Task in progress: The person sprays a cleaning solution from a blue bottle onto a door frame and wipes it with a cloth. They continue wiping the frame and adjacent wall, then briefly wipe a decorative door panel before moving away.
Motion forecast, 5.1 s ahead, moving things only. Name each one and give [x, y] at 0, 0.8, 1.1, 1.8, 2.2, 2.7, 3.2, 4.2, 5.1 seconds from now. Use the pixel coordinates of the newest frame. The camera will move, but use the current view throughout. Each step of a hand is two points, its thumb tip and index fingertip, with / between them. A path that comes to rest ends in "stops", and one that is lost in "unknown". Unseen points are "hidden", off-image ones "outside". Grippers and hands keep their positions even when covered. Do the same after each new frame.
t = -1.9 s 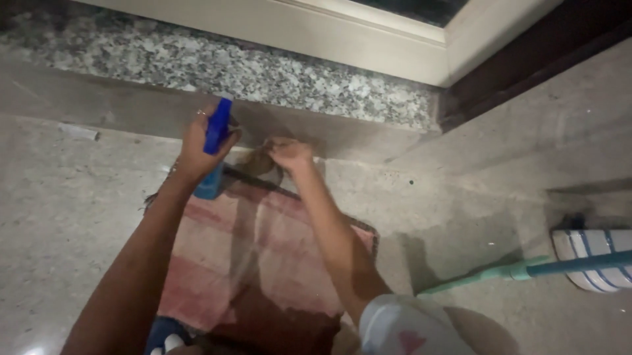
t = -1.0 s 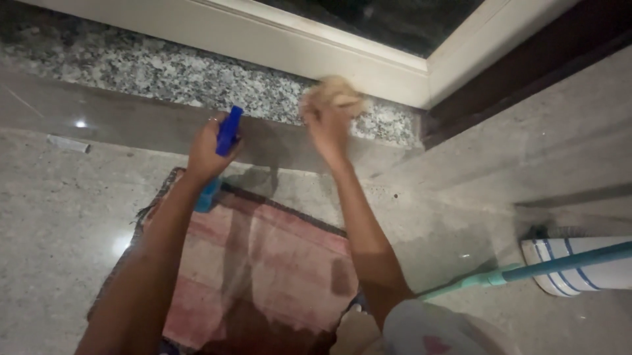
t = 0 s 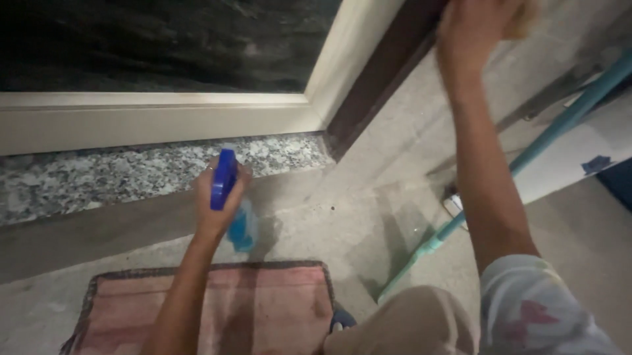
blue spray bottle: [233, 205] [234, 215] [235, 219] [234, 221] [235, 222] [236, 229] stops
tan cleaning cloth: [518, 20] [382, 117] [327, 184] [370, 110] [370, 107] [380, 101] [354, 132] [368, 112] [350, 142]
left hand: [243, 178]/[238, 173] [257, 178]/[246, 176] [259, 190]/[245, 178] [255, 201]/[242, 187] [256, 205]/[245, 194] [255, 212]/[243, 198] [257, 206]/[247, 193] [255, 209]/[246, 198] [255, 212]/[240, 194]
right hand: [454, 10]/outside [364, 114]/[370, 115] [336, 165]/[333, 162] [380, 86]/[389, 78] [372, 117]/[370, 100] [383, 108]/[375, 93] [349, 133]/[346, 128] [367, 105]/[370, 109] [344, 137]/[344, 135]

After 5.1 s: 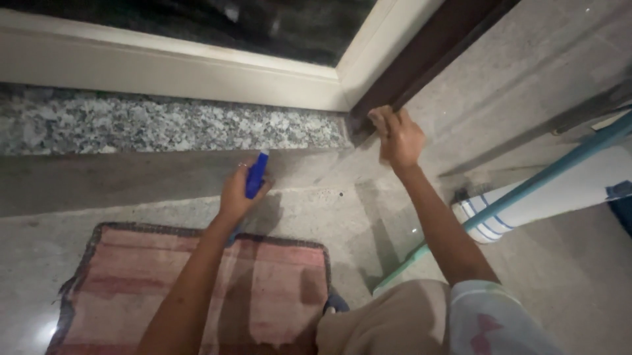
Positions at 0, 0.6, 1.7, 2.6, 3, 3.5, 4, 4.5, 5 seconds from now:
blue spray bottle: [248, 195] [249, 196] [234, 202] [191, 226] [196, 223] [208, 228] [203, 227] [184, 225] [159, 235]
tan cleaning cloth: [382, 126] [424, 87] [337, 138] [233, 151] [243, 146] [240, 140] [244, 145] [298, 138] [194, 159]
left hand: [269, 183]/[256, 162] [268, 182]/[260, 167] [254, 181]/[243, 165] [217, 170]/[216, 169] [223, 173]/[222, 167] [242, 177]/[231, 178] [236, 174]/[226, 172] [204, 174]/[193, 175] [174, 193]/[153, 190]
right hand: [377, 120]/[378, 117] [392, 89]/[393, 71] [334, 141]/[324, 137] [255, 121]/[217, 124] [261, 119]/[232, 115] [256, 120]/[236, 114] [259, 119]/[240, 112] [312, 107]/[307, 110] [167, 175]/[139, 156]

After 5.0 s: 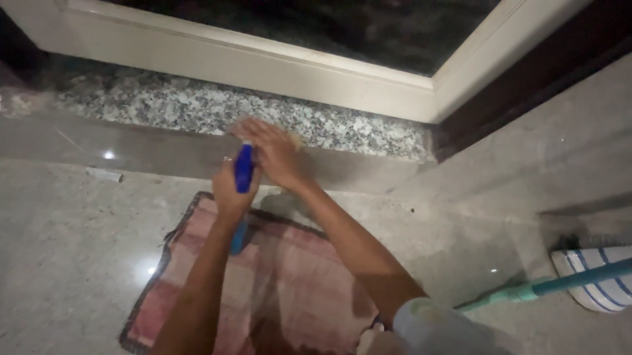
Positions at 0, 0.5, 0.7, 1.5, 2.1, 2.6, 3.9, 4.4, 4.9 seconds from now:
blue spray bottle: [241, 201] [237, 199] [238, 196] [229, 198] [228, 197] [229, 200] [234, 198] stops
tan cleaning cloth: [281, 138] [410, 136] [309, 132] [336, 108] [377, 71] [377, 115] [345, 120] [356, 118] [351, 120]
left hand: [259, 166]/[242, 160] [252, 160]/[235, 150] [255, 157]/[238, 151] [242, 160]/[226, 151] [239, 158]/[226, 150] [243, 159]/[230, 152] [253, 160]/[236, 146] stops
right hand: [256, 149]/[237, 128] [405, 130]/[413, 116] [315, 135]/[305, 128] [333, 99]/[336, 97] [364, 62]/[372, 46] [366, 106]/[384, 89] [341, 112]/[342, 103] [352, 115]/[363, 96] [338, 125]/[366, 97]

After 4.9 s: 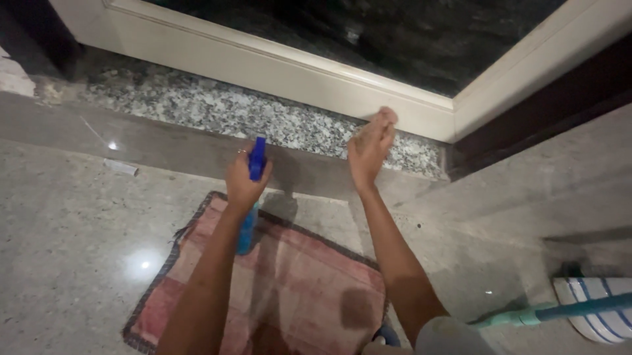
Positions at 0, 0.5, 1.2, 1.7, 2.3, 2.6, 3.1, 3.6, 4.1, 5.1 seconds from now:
blue spray bottle: [251, 198] [251, 199] [249, 198] [252, 198] [256, 198] [259, 197] [263, 197] [255, 197] [248, 203] [178, 186]
tan cleaning cloth: [370, 134] [370, 129] [370, 127] [381, 122] [372, 124] [366, 126] [392, 125] [352, 126] [411, 137] [392, 117]
left hand: [270, 161]/[254, 148] [272, 163]/[258, 152] [271, 162]/[256, 149] [273, 164]/[261, 154] [277, 165]/[264, 149] [278, 164]/[263, 152] [280, 163]/[266, 153] [275, 163]/[259, 146] [271, 165]/[257, 151] [215, 147]/[192, 134]
right hand: [356, 138]/[387, 113] [357, 140]/[383, 112] [358, 135]/[385, 106] [369, 124]/[403, 100] [363, 126]/[394, 97] [353, 129]/[380, 95] [390, 122]/[424, 106] [316, 123]/[347, 102] [427, 120]/[444, 119] [382, 113]/[424, 109]

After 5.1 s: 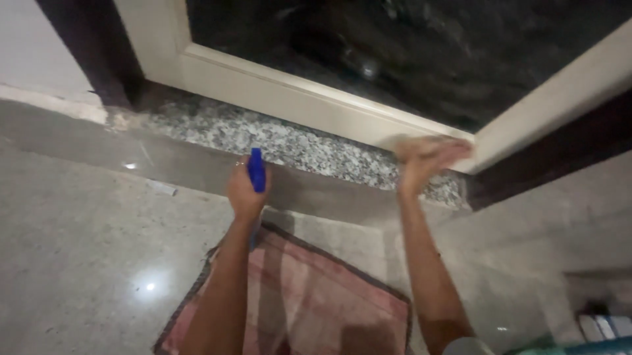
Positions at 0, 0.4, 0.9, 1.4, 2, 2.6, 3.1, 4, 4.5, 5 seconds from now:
blue spray bottle: [256, 197] [283, 198] [306, 197] [308, 208] [319, 205] stops
tan cleaning cloth: [427, 150] [388, 159] [350, 164] [352, 174] [356, 172] [344, 176] [338, 180] [341, 175] [339, 193] [351, 187]
left hand: [267, 168]/[249, 155] [281, 172]/[261, 154] [296, 190]/[284, 165] [275, 206]/[273, 175] [258, 183]/[259, 156] [339, 162]/[341, 158] [330, 157]/[332, 167] [325, 143]/[325, 157] [326, 146]/[327, 157] [341, 156]/[338, 155]
right hand: [417, 146]/[458, 144] [357, 138]/[399, 134] [370, 155]/[369, 141] [371, 160]/[361, 152] [375, 156]/[364, 143] [375, 165]/[373, 141] [373, 160]/[371, 151] [371, 160]/[373, 149] [350, 174]/[353, 142] [369, 156]/[383, 142]

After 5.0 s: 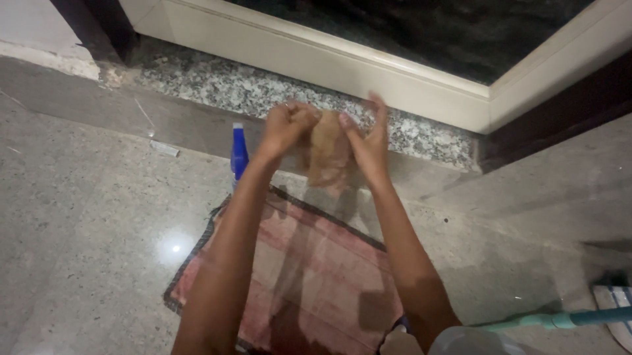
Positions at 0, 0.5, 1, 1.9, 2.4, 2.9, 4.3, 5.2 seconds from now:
tan cleaning cloth: [328, 150] [328, 148] [387, 129] [440, 138] [428, 73] [193, 15] [216, 23] outside
left hand: [315, 115]/[314, 115] [313, 112]/[314, 106] [272, 94]/[269, 88] [251, 74]/[253, 68] [189, 49]/[191, 47] [158, 45]/[159, 43] [199, 51]/[199, 49] [225, 54]/[227, 53]
right hand: [345, 115]/[363, 98] [341, 139]/[341, 105] [400, 119]/[407, 106] [419, 126]/[425, 118] [385, 77]/[416, 51] [193, 53]/[164, 20] [225, 65]/[199, 27] outside

